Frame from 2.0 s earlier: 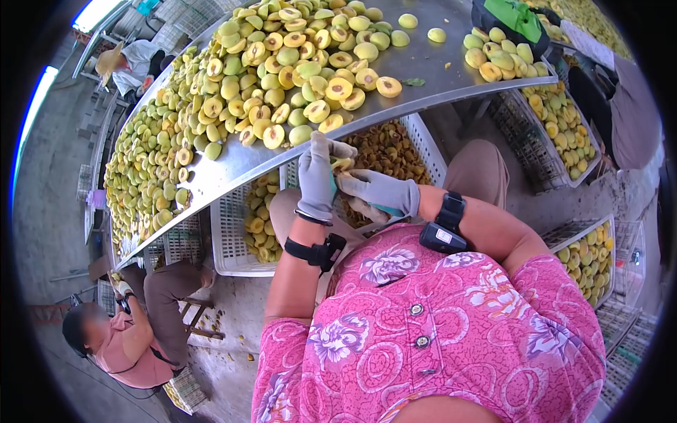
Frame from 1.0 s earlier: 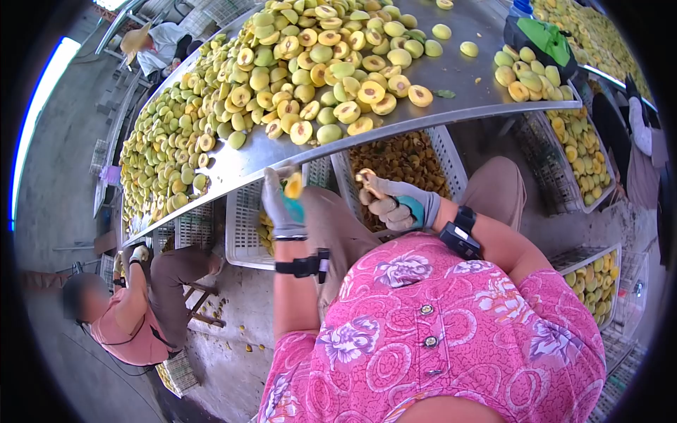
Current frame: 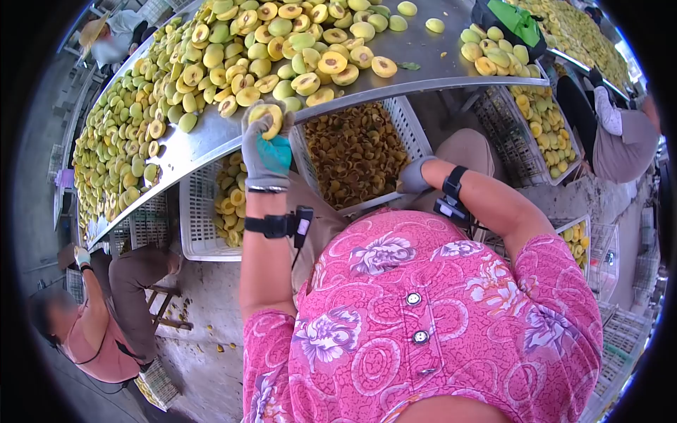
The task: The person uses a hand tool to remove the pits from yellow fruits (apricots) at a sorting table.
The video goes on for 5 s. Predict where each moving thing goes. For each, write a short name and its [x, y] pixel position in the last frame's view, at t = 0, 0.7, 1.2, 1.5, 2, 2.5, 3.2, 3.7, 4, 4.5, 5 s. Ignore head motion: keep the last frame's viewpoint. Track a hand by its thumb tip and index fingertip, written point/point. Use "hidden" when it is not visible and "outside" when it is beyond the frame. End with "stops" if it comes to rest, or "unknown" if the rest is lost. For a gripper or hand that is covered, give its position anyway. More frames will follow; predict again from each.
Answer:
small metal pitting tool: [340, 148] [335, 136] [330, 146] [336, 151] [349, 161] [357, 150] [339, 132] [331, 129] [331, 134] [337, 138] [338, 152]
yellow apricot half: [266, 119] [319, 133] [320, 135] [329, 138] [278, 145] hidden hidden hidden hidden hidden hidden
yellow-green apricot half: [291, 105] [291, 105] [291, 105] [291, 105] [291, 105] [289, 103] [306, 117] [317, 126] [320, 124] [329, 122] [342, 134]
left hand: [261, 113]/[261, 98] [301, 114]/[312, 109] [289, 112]/[315, 115] [304, 108]/[327, 120] [256, 120]/[277, 125] [295, 98]/[269, 94] [279, 109]/[296, 99] [287, 112]/[312, 103] [282, 106]/[309, 103] [296, 97]/[326, 107] [315, 93]/[346, 118]
right hand: [387, 177]/[388, 163] [333, 138]/[338, 147] [328, 147]/[328, 151] [334, 152]/[338, 171] [349, 152]/[353, 177] [364, 141]/[359, 163] [341, 136]/[344, 148] [330, 136]/[331, 144] [330, 138]/[331, 151] [335, 141]/[340, 160] [340, 150]/[343, 174]

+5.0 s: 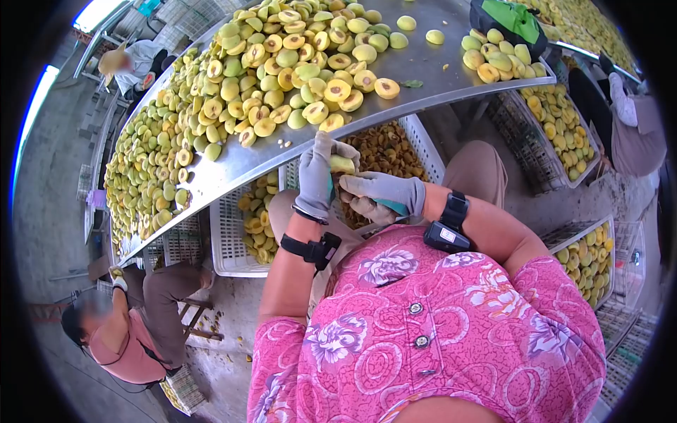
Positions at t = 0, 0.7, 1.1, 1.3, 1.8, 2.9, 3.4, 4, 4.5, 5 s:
small metal pitting tool: [342, 180] [343, 186] [349, 170] [354, 172] [386, 202] [330, 151] [333, 160] [338, 172] [340, 180] [340, 179]
yellow-green apricot half: [341, 164] [336, 170] [259, 191] hidden hidden hidden hidden hidden hidden hidden
yellow-green apricot half: [297, 119] [297, 119] [297, 119] [297, 119] [293, 119] [321, 150] [324, 154] [331, 163] [335, 170] [293, 177]
left hand: [314, 128]/[346, 148] [304, 144]/[333, 154] [242, 173]/[258, 170] [258, 155]/[249, 147] [304, 125]/[293, 112] [302, 138]/[319, 132] [293, 137]/[320, 141] [299, 135]/[334, 148] [314, 137]/[340, 161] [271, 154]/[294, 159]
right hand: [343, 177]/[348, 199] [350, 175]/[349, 197] [352, 165]/[351, 188] [356, 161]/[355, 181] [391, 212]/[400, 204] [329, 157]/[333, 164] [331, 168]/[337, 181] [337, 172]/[350, 190] [344, 175]/[350, 200] [348, 169]/[348, 192]

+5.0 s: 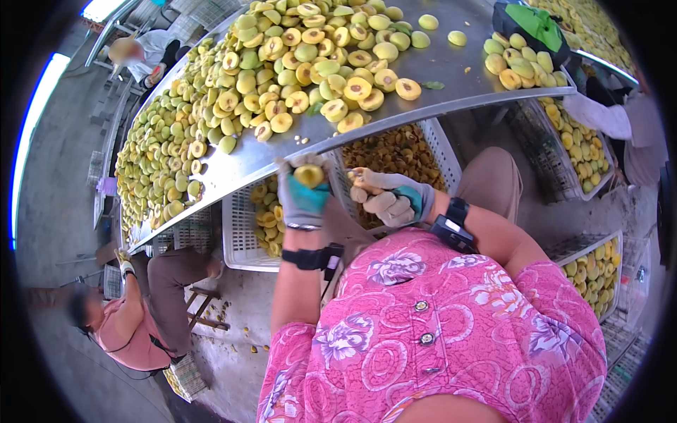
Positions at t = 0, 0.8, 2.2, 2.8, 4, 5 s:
small metal pitting tool: [357, 181] [366, 174] [358, 174] [367, 184] [374, 137] hidden
yellow apricot half: [281, 123] [294, 119] [348, 159] hidden hidden hidden
yellow apricot half: [263, 131] [263, 131] [263, 131] [263, 131] [358, 146] [346, 158]
left hand: [285, 151]/[309, 157] [298, 122]/[281, 112] [326, 137]/[352, 144] [232, 157]/[224, 156] [338, 141]/[350, 125] [341, 135]/[352, 127]
right hand: [365, 171]/[364, 195] [369, 169]/[367, 187] [362, 158]/[361, 184] [372, 170]/[370, 195] [368, 144]/[368, 140] [370, 156]/[365, 162]

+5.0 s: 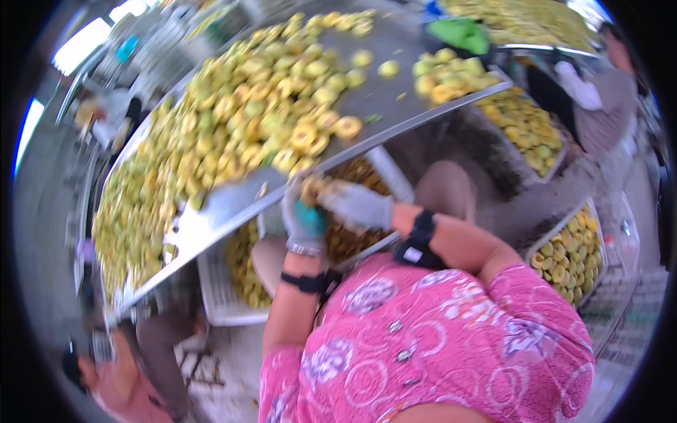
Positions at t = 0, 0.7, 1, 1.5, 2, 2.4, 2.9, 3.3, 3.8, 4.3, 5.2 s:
yellow apricot half: [311, 190] [361, 167] [357, 171] [356, 182] [347, 181] [322, 185] [295, 189] [276, 192] hidden hidden hidden
yellow apricot half: [285, 160] [285, 160] [285, 160] [285, 160] [285, 160] [285, 160] [285, 160] [285, 160] [285, 160] [294, 139] [315, 174]
left hand: [303, 169]/[313, 160] [343, 136]/[365, 149] [343, 142]/[365, 158] [338, 154]/[362, 169] [333, 161]/[353, 172] [339, 157]/[355, 182] [326, 165]/[355, 192] [245, 191]/[260, 184] [278, 157]/[265, 156] [304, 147]/[287, 136] [292, 165]/[306, 155]
right hand: [330, 185]/[327, 191] [364, 176]/[362, 192] [366, 182]/[366, 202] [356, 192]/[351, 210] [340, 188]/[337, 207] [348, 202]/[347, 225] [348, 202]/[358, 220] [348, 199]/[363, 211] [353, 201]/[358, 206] [348, 202]/[354, 209] [326, 183]/[331, 179]

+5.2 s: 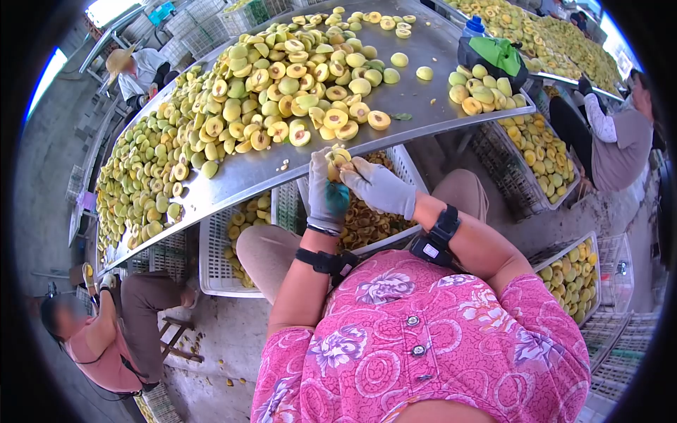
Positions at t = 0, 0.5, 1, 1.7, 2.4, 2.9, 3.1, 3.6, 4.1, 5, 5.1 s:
small metal pitting tool: [346, 166] [344, 179] [346, 186] hidden hidden hidden hidden [360, 189] [366, 193] [355, 166] [354, 167]
yellow apricot half: [337, 162] [335, 171] [340, 174] [377, 178] [365, 186] [374, 185] [387, 165] [274, 196] hidden hidden hidden
yellow apricot half: [333, 149] [333, 149] [333, 149] [333, 149] [333, 149] [333, 149] [333, 149] [333, 149] [333, 149] [335, 161] [339, 165]
left hand: [312, 153]/[327, 145] [299, 155]/[327, 154] [309, 147]/[333, 155] [355, 143]/[378, 172] [347, 154]/[365, 177] [366, 159]/[375, 164] [346, 158]/[363, 170] [259, 178]/[275, 177] [320, 144]/[304, 146] [320, 149]/[332, 142] [317, 152]/[332, 144]
right hand: [345, 174]/[348, 172] [340, 182]/[340, 176] [344, 186]/[342, 196] [353, 192]/[362, 214] [356, 192]/[356, 215] [354, 194]/[359, 216] [366, 200]/[375, 216] [359, 183]/[350, 201] [365, 184]/[360, 201] [352, 172]/[355, 179] [351, 173]/[354, 179]

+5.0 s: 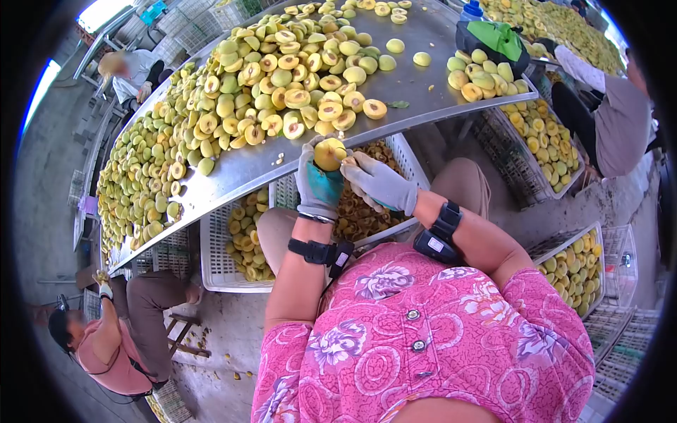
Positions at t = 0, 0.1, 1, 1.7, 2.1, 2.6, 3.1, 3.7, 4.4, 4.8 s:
small metal pitting tool: [348, 160] [347, 161] [348, 181] [356, 198] [364, 192] [346, 164] [339, 163] [341, 177] [342, 192] hidden
yellow apricot half: [329, 154] [333, 158] [343, 173] hidden hidden hidden hidden hidden hidden hidden
yellow apricot half: [294, 128] [294, 128] [294, 128] [294, 128] [298, 126] [296, 136] [329, 160] [333, 168] [339, 182] [324, 208]
left hand: [312, 143]/[325, 135] [310, 146]/[325, 137] [316, 146]/[343, 160] [238, 170]/[232, 167] [299, 127]/[289, 106] [291, 127]/[289, 124] [315, 150]/[321, 141] [304, 142]/[331, 151] [327, 151]/[342, 172] [324, 162]/[347, 172]
right hand: [345, 166]/[349, 173] [345, 167]/[348, 173] [355, 177]/[357, 201] [359, 191]/[360, 211] [368, 187]/[366, 206] [347, 169]/[351, 182] [337, 165]/[335, 171] [338, 180]/[342, 191] [341, 192]/[350, 208] [344, 202]/[360, 214]

